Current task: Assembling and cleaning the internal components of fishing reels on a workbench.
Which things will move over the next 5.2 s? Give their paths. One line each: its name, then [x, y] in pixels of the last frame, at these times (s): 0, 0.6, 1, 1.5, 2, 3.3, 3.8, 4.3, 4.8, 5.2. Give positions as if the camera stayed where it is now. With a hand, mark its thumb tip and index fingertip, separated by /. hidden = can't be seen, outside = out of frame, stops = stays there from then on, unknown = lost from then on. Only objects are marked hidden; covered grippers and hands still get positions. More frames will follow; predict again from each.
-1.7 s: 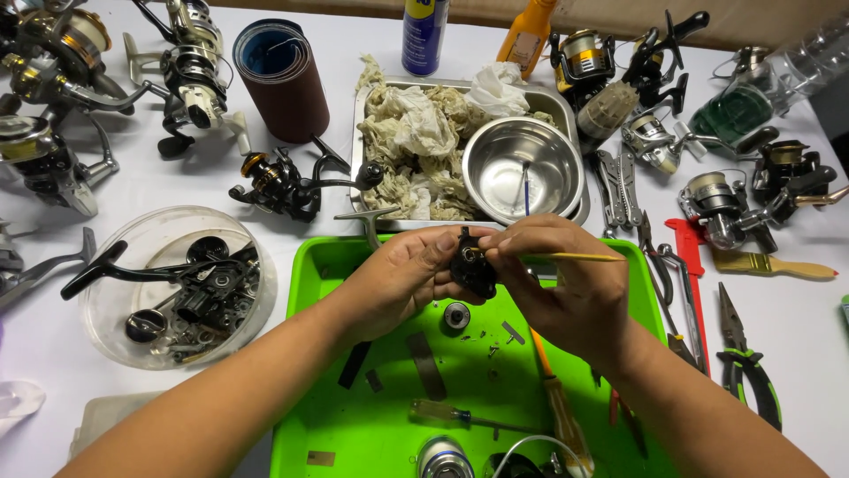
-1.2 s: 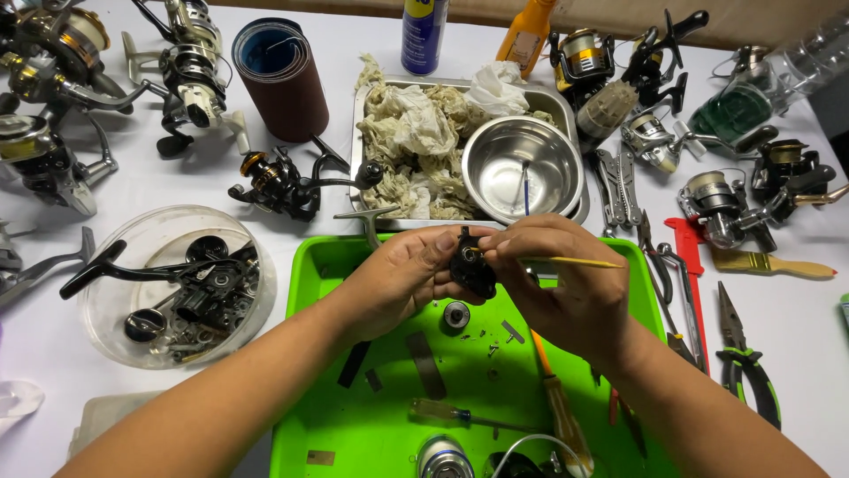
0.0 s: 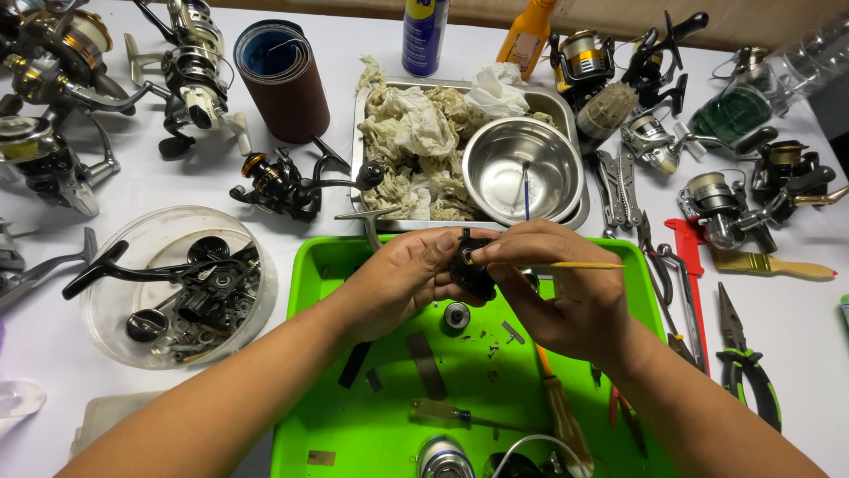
black and silver reel side cover: [472, 271] [473, 269] [474, 270] [474, 270] [475, 267] [479, 266] [476, 265] [475, 262] [487, 299] [496, 321]
thin yellow paintbrush: [549, 264] [551, 253] [553, 250] [553, 256] [554, 252] [554, 264] [553, 262] [569, 268] [623, 231] [596, 319]
left hand: [453, 243]/[497, 239] [453, 241]/[496, 239] [454, 247]/[489, 257] [455, 245]/[497, 243] [455, 244]/[499, 237] [465, 264]/[492, 224] [462, 258]/[494, 224] [459, 255]/[490, 223] [496, 323]/[506, 272] [505, 341]/[513, 284]
right hand: [492, 265]/[489, 256] [500, 258]/[494, 244] [505, 260]/[506, 228] [506, 260]/[483, 242] [511, 262]/[529, 247] [507, 267]/[519, 265] [506, 268]/[520, 264] [513, 269]/[530, 261] [566, 251]/[580, 236] [544, 326]/[552, 312]

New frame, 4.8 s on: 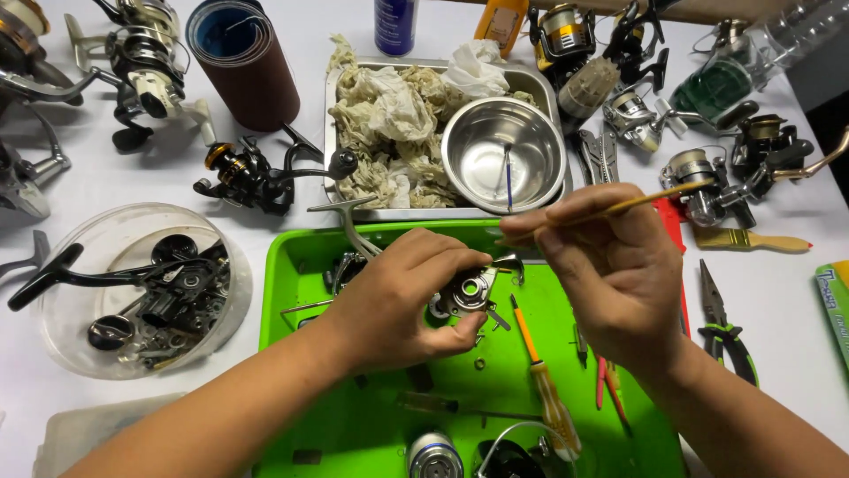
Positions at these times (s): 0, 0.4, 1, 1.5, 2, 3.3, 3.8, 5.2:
black and silver reel side cover: [467, 289] [478, 311] [474, 311] [476, 309] [472, 307] [478, 293] [480, 284] [480, 275]
thin yellow paintbrush: [604, 214] [578, 305] [566, 310] [561, 310] [549, 346] [586, 309] [567, 318] [563, 338]
left hand: [478, 313]/[486, 260] [488, 331]/[494, 272] [489, 336]/[487, 276] [495, 343]/[475, 291] [492, 338]/[468, 286] [491, 320]/[475, 279] [471, 301]/[484, 271] [478, 288]/[485, 260]
right hand: [547, 237]/[561, 220] [526, 314]/[534, 300] [521, 317]/[529, 305] [520, 317]/[530, 307] [510, 332]/[506, 324] [536, 306]/[547, 300] [521, 316]/[522, 314] [516, 331]/[519, 327]

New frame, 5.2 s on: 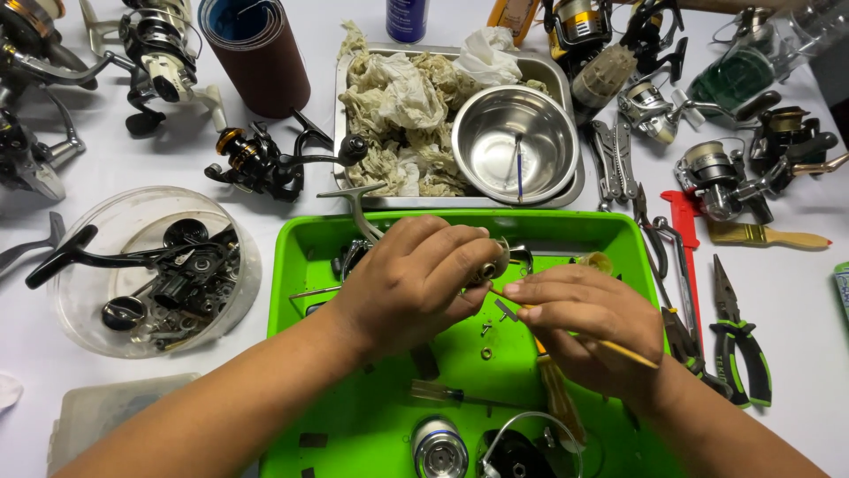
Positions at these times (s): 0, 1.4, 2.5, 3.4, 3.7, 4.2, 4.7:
black and silver reel side cover: [490, 264] [507, 319] [506, 324] [505, 314] [507, 314] [503, 321] [506, 322]
thin yellow paintbrush: [573, 329] [414, 36] outside outside outside [439, 55] [414, 34]
left hand: [488, 278]/[495, 249] [504, 349]/[509, 312] [506, 353]/[511, 312] [506, 345]/[508, 303] [506, 343]/[511, 301] [510, 350]/[512, 305] [504, 349]/[515, 309]
right hand: [526, 321]/[528, 317] [403, 54]/[407, 55] [408, 17]/[427, 17] [423, 9]/[428, 16] [469, 25]/[462, 11] [427, 84]/[427, 83] [398, 37]/[400, 40]

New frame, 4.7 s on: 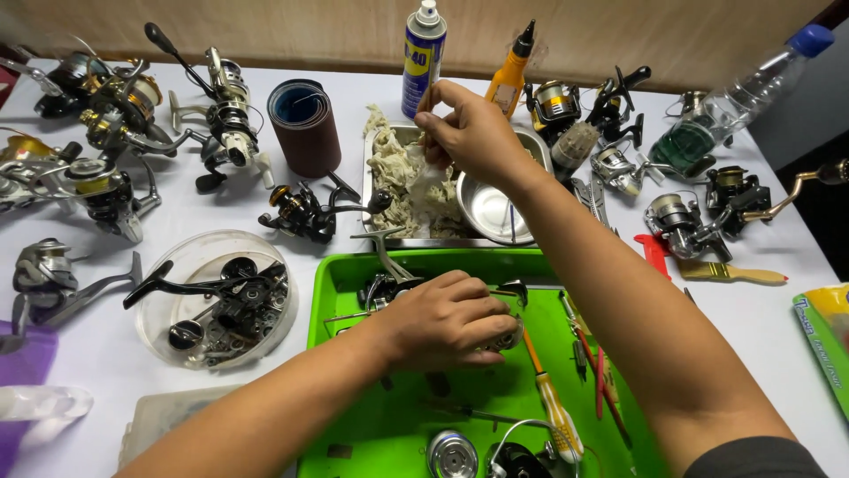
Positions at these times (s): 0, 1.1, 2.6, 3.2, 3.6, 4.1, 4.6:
black and silver reel side cover: [507, 336] [506, 336] [509, 334] [511, 335] [509, 335] [511, 329] [473, 254]
thin yellow paintbrush: [430, 117] [430, 110] [442, 93] [483, 59] [443, 91] [431, 106] [487, 96]
left hand: [506, 360]/[514, 325] [510, 360]/[514, 324] [508, 359]/[515, 323] [511, 360]/[514, 325] [511, 356]/[513, 326] [509, 355]/[517, 318] [485, 301]/[471, 238]
right hand: [417, 119]/[419, 120] [418, 116]/[414, 118] [429, 86]/[428, 95] [462, 92]/[455, 92] [431, 119]/[425, 123] [425, 136]/[425, 138] [471, 114]/[462, 102]

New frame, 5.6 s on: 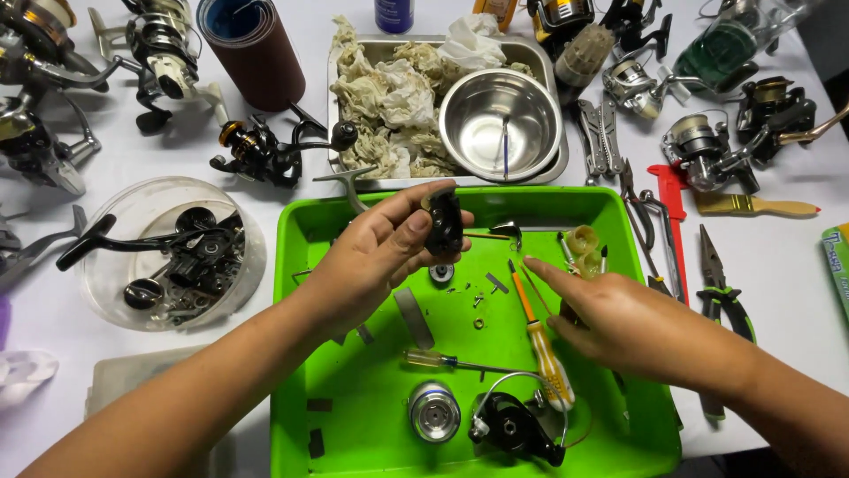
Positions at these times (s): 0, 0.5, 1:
black and silver reel side cover: [444, 223] [454, 233] [387, 234]
left hand: [425, 222]/[453, 187] [449, 258]/[470, 203] [371, 271]/[357, 179]
right hand: [556, 325]/[524, 259] [510, 304]/[501, 181] [393, 277]/[367, 203]

